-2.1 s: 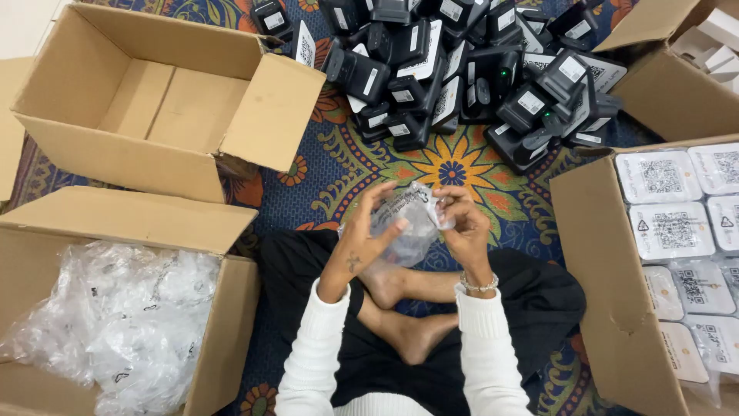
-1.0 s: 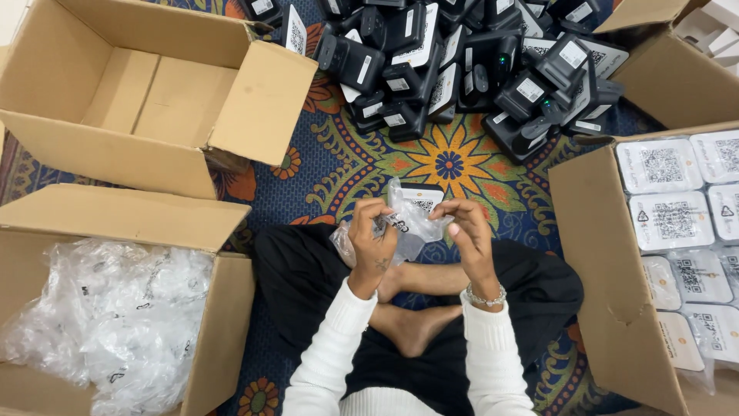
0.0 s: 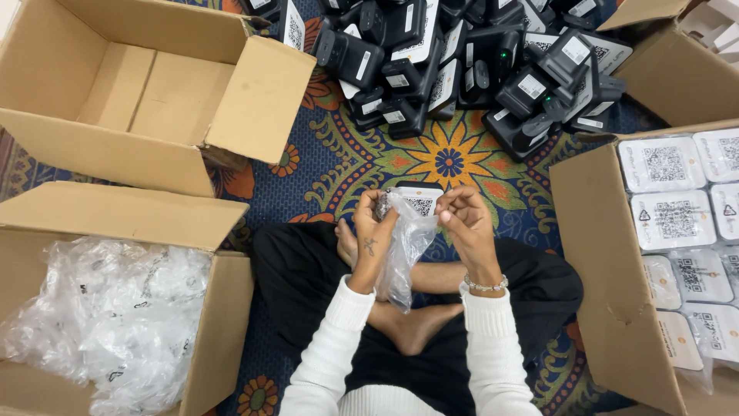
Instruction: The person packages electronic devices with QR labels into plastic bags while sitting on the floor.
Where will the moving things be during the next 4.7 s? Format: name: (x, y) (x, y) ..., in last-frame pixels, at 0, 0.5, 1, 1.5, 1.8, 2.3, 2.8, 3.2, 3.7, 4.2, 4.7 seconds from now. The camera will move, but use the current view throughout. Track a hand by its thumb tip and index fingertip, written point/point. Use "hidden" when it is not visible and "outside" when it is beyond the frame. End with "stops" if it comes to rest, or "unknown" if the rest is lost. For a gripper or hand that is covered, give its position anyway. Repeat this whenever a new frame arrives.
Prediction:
clear plastic bag: (403, 243) (380, 212) (400, 219) (424, 239) (422, 245) (424, 238) (410, 239) (417, 247) (376, 224) (382, 224) (392, 217)
left hand: (398, 207)/(387, 194) (373, 219)/(365, 208) (392, 238)/(386, 235) (393, 236)/(390, 219) (394, 236)/(400, 234) (371, 226)/(369, 226) (361, 205)/(356, 202) (436, 205)/(427, 201) (331, 151)/(347, 156) (320, 166)/(343, 178) (311, 162)/(319, 163)
right hand: (442, 214)/(450, 196) (427, 223)/(428, 210) (476, 191)/(470, 190) (483, 199)/(489, 199) (480, 202)/(485, 201) (493, 200)/(496, 199) (478, 205)/(480, 206) (445, 202)/(454, 195) (417, 251)/(428, 212) (430, 270)/(442, 229) (451, 223)/(457, 219)

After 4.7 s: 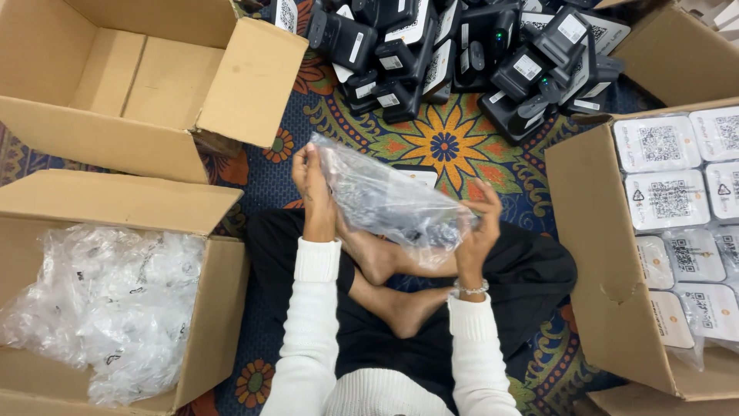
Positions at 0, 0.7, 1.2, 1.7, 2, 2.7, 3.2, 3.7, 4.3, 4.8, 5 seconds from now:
clear plastic bag: (390, 202) (396, 216) (372, 212) (357, 213) (357, 206) (359, 206) (356, 212) (350, 206) (341, 190) (300, 210) (295, 210)
left hand: (309, 147)/(317, 148) (334, 171)/(327, 173) (314, 177)/(311, 180) (307, 180)/(304, 175) (299, 175)/(297, 168) (303, 199)/(300, 197) (297, 217)/(294, 224) (277, 199)/(275, 208) (320, 185)/(309, 175) (381, 179)/(366, 169) (373, 178)/(366, 182)
right hand: (450, 209)/(456, 204) (457, 210)/(464, 204) (424, 211)/(425, 212) (392, 269)/(385, 235) (412, 249)/(407, 236) (423, 232)/(411, 231) (422, 231)/(412, 229) (417, 235)/(409, 232) (394, 224)/(387, 213) (390, 222)/(385, 213) (383, 222)/(378, 212)

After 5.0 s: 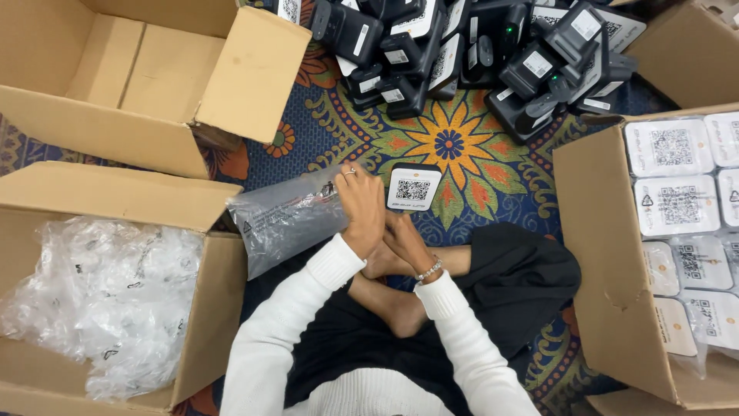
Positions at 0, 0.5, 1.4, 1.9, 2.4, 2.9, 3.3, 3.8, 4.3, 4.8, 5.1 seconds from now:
clear plastic bag: (289, 215) (290, 183) (318, 178) (310, 192) (306, 182) (328, 196) (329, 208) (359, 195) (397, 215) (416, 202) (414, 194)
black device with white QR face: (412, 188) (407, 191) (457, 235) (430, 249) (435, 250) (429, 247) (419, 222) (411, 221) (395, 214) (416, 192) (415, 188)
left hand: (369, 183)/(362, 187) (374, 176)/(369, 170) (385, 190)/(385, 165) (387, 196)/(388, 172) (377, 187)/(380, 163) (394, 203)/(399, 186) (390, 222)/(406, 189) (403, 240)/(424, 199) (439, 272)/(462, 245) (440, 264)/(456, 243) (423, 242)/(433, 226)
right hand: (378, 228)/(374, 218) (405, 188)/(403, 164) (490, 219)/(481, 201) (443, 225)/(437, 209) (445, 227)/(438, 215) (434, 218)/(427, 217) (441, 211)/(428, 210) (438, 226)/(441, 216) (426, 256)/(431, 234) (437, 228)/(428, 210) (435, 210)/(430, 194)

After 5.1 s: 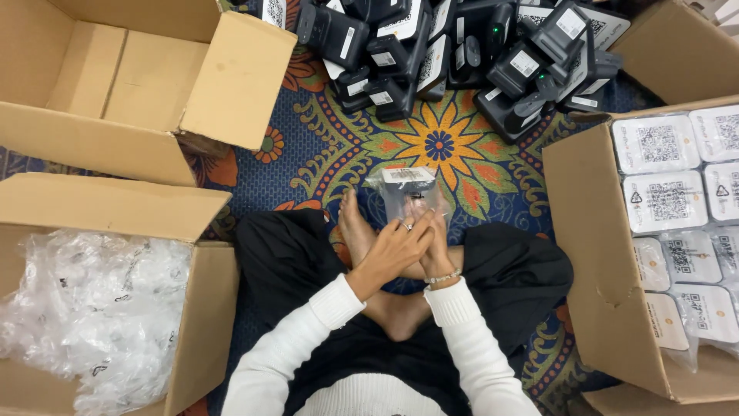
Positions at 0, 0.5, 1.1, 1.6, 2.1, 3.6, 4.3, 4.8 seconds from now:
clear plastic bag: (408, 194) (401, 199) (405, 199) (411, 204) (410, 212) (394, 211) (481, 248) (667, 282)
black device with white QR face: (408, 188) (401, 189) (400, 197) (407, 210) (410, 209) (395, 213) (481, 248) (674, 287)
left hand: (418, 241)/(427, 225) (393, 231)/(395, 209) (359, 208)/(357, 204) (383, 205)/(382, 195) (377, 204)/(400, 166) (398, 225)/(397, 203) (478, 216)/(478, 198) (502, 247)/(506, 231)
right hand: (429, 209)/(423, 193) (416, 225)/(437, 187) (445, 223)/(459, 202) (440, 205)/(446, 195) (450, 213)/(430, 206) (408, 220)/(416, 211) (510, 243)/(515, 230) (694, 303)/(682, 285)

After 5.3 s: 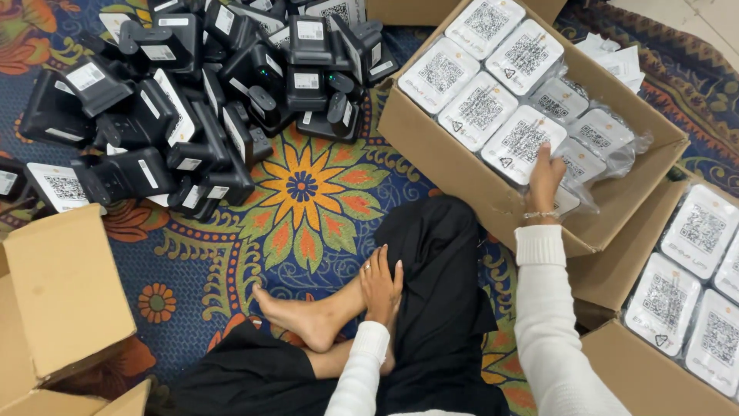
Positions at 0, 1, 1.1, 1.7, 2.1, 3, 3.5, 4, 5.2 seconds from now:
clear plastic bag: (525, 146) (544, 134) (544, 133) (517, 157) (510, 152) (506, 145) (524, 154) stops
black device with white QR face: (523, 144) (544, 134) (544, 133) (517, 157) (510, 152) (506, 145) (524, 154) stops
black device with white QR face: (129, 176) (129, 176) (129, 176) (129, 176) (129, 176) (129, 176) (129, 176) (129, 176) (108, 190)
left hand: (398, 260)/(383, 244) (401, 258)/(387, 241) (401, 258)/(387, 241) (401, 259)/(386, 242) (399, 258)/(385, 242) (397, 259)/(383, 241) (386, 277)/(371, 263) (315, 294)/(314, 289) (159, 213)/(134, 172)
right hand: (546, 144)/(539, 148) (479, 143)/(492, 106) (480, 145)/(487, 108) (515, 116)/(549, 98) (511, 115)/(539, 101) (508, 128)/(532, 112) (332, 246)/(338, 219) (314, 283)/(315, 248) (310, 305)/(312, 251)

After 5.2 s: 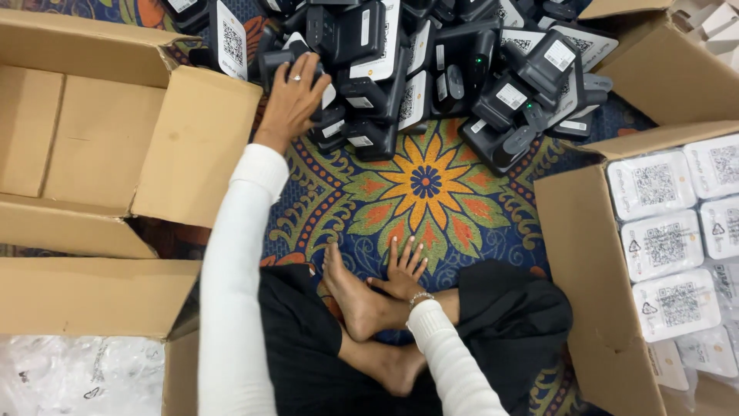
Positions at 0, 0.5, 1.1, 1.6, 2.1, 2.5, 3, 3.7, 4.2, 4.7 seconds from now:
black device with white QR face: (289, 72) (374, 233) (386, 230) stops
clear plastic bag: hidden hidden hidden hidden hidden hidden hidden outside outside (187, 339)
left hand: (312, 119)/(325, 73) (343, 236)/(373, 217) (359, 230)/(387, 213) (227, 365)/(216, 338) outside outside (188, 405)/(158, 393) (43, 376)/(34, 373) outside (198, 375)/(187, 344)
right hand: (365, 280)/(396, 236) (365, 275)/(397, 232) (369, 277)/(395, 239) (378, 267)/(381, 254) (380, 267)/(379, 261) (379, 267)/(379, 261) (380, 269)/(379, 263) (382, 267)/(381, 262) (387, 267)/(384, 263) (357, 317)/(338, 305)

